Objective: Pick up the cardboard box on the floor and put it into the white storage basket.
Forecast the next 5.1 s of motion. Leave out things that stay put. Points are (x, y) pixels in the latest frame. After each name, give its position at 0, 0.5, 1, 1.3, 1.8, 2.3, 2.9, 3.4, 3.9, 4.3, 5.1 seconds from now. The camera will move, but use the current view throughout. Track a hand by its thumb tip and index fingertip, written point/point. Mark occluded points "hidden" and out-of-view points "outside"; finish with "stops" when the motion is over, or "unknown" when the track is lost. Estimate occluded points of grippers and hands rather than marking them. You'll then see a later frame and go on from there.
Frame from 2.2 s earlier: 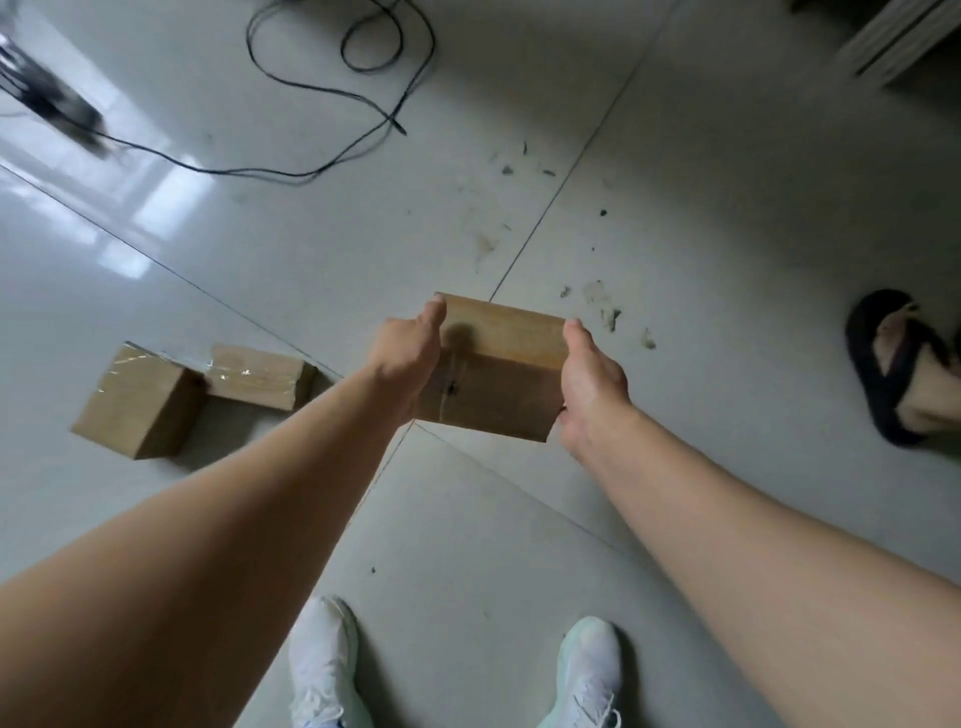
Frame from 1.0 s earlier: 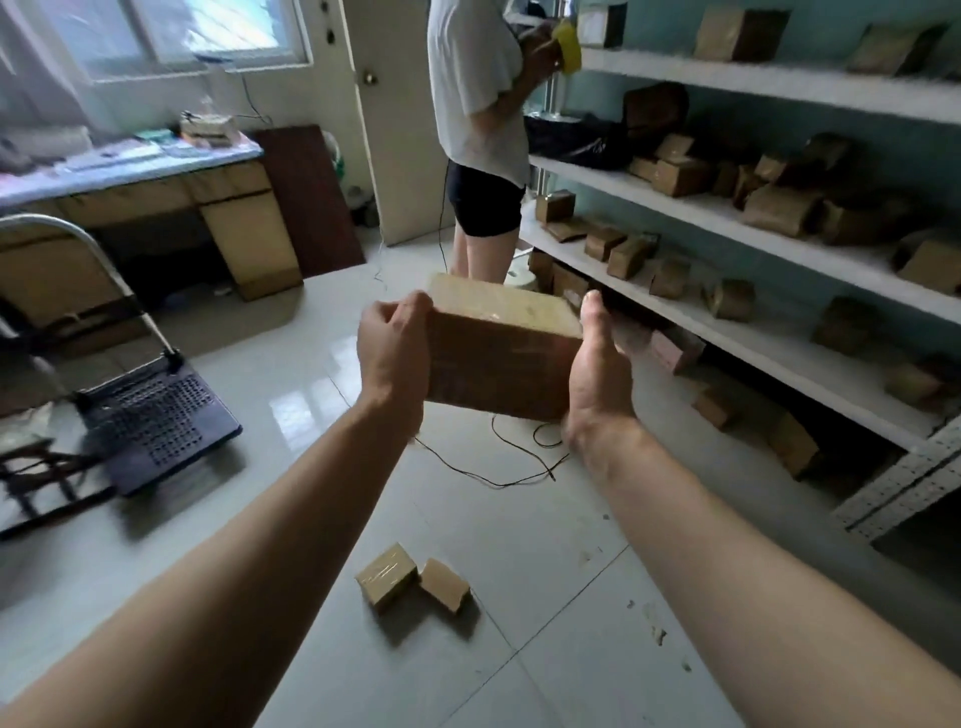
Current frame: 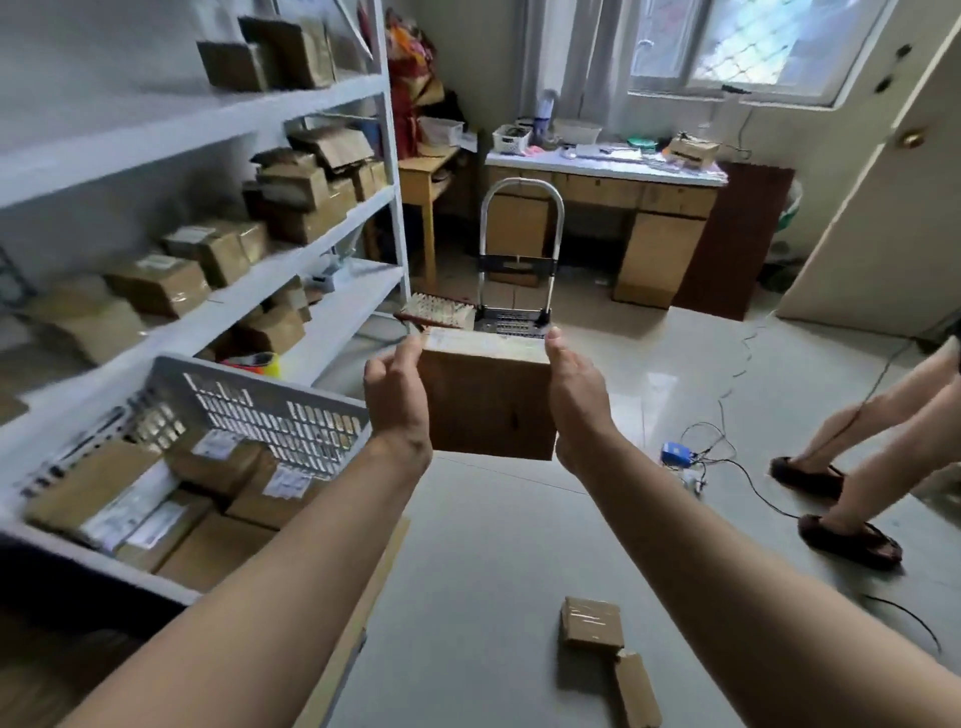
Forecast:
brown cardboard box with pale green-white label: (486, 395) (303, 364) (181, 452) (174, 483) (169, 514) (163, 516) (158, 507) (149, 503) (151, 498) stops
left hand: (413, 334)/(413, 350) (238, 377)/(224, 355) (93, 468)/(106, 453) (88, 481)/(110, 480) (83, 510)/(111, 507) (66, 507)/(100, 498) (50, 499)/(77, 495) (42, 490)/(61, 490) (56, 472)/(86, 476) (69, 393)/(79, 394) (529, 278)/(551, 269)
right hand: (553, 328)/(533, 354) (334, 303)/(322, 301) (192, 383)/(182, 389) (179, 415)/(171, 420) (156, 445)/(159, 447) (160, 452)/(154, 459) (147, 437)/(142, 442) (143, 419)/(140, 428) (148, 398)/(153, 401) (143, 343)/(142, 373) (645, 312)/(612, 305)

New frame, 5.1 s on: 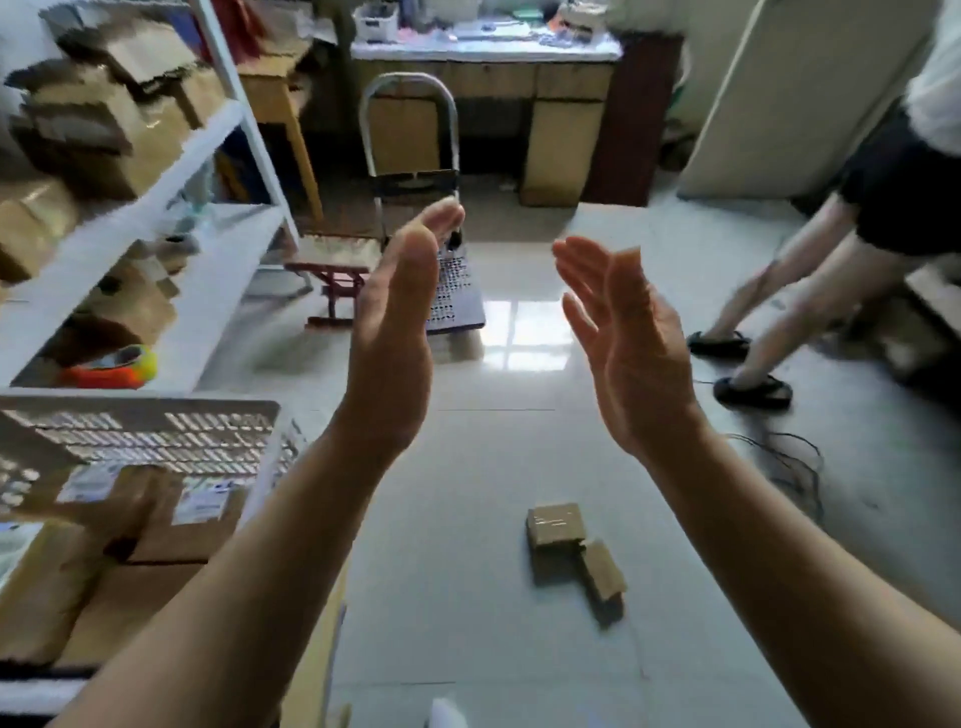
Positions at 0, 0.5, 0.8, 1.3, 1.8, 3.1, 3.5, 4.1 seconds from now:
small flat cardboard box with white label: (602, 570) (602, 570) (602, 570) (602, 570) (609, 574) (644, 237) (445, 305) (119, 483)
left hand: (442, 232)/(466, 200) (784, 391)/(789, 388) (707, 428)/(708, 434) (645, 501)/(636, 507) (618, 538)/(607, 552) (565, 231)/(572, 216) (363, 348)/(340, 296) (46, 558)/(4, 545)
right hand: (619, 255)/(555, 237) (920, 425)/(825, 415) (778, 466)/(750, 477) (673, 530)/(662, 544) (638, 561)/(625, 578) (729, 184)/(711, 210) (489, 234)/(486, 241) (115, 401)/(112, 423)

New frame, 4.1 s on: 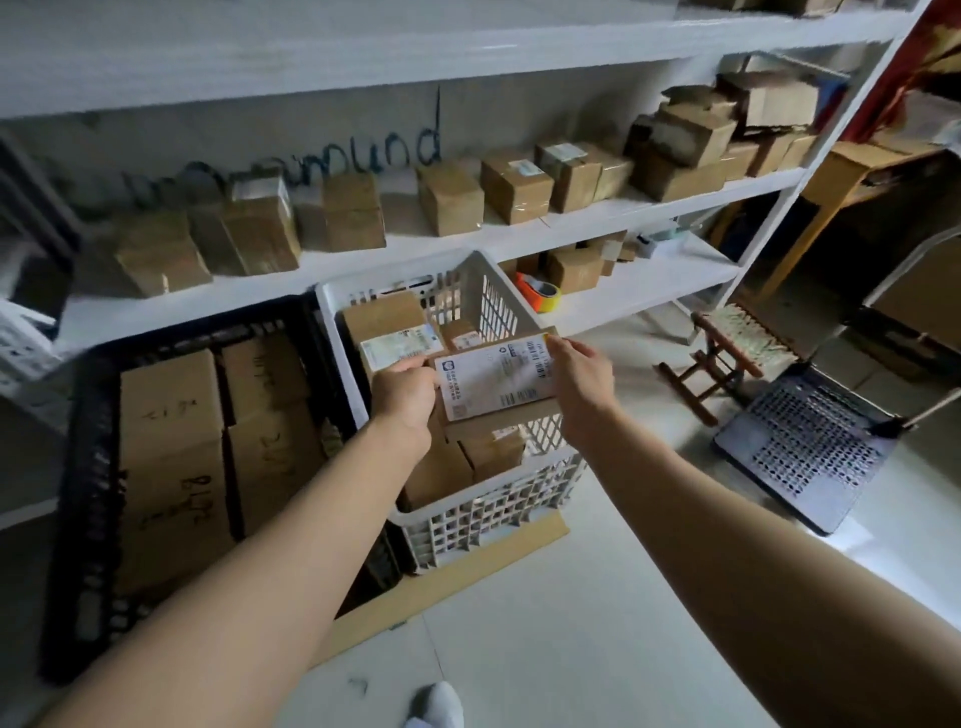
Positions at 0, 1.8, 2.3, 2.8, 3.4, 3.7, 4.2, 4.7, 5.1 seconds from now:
small flat cardboard box with white label: (499, 383) hidden (466, 344) (460, 332) stops

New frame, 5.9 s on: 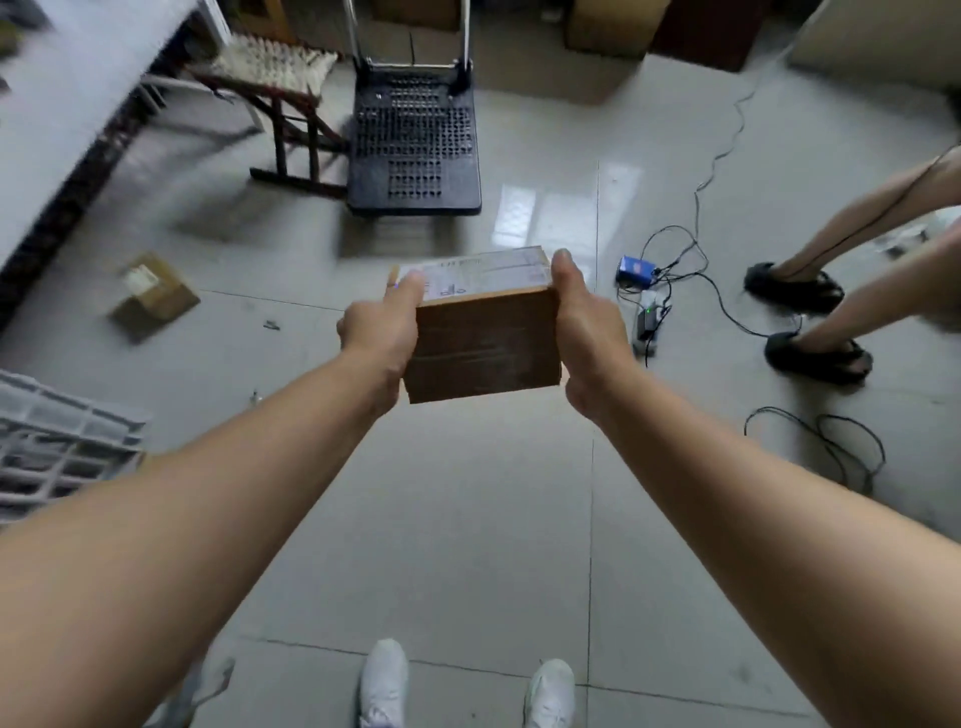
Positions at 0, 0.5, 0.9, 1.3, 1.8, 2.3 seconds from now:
taped brown cardboard box with side label: (480, 324) hidden hidden hidden outside outside

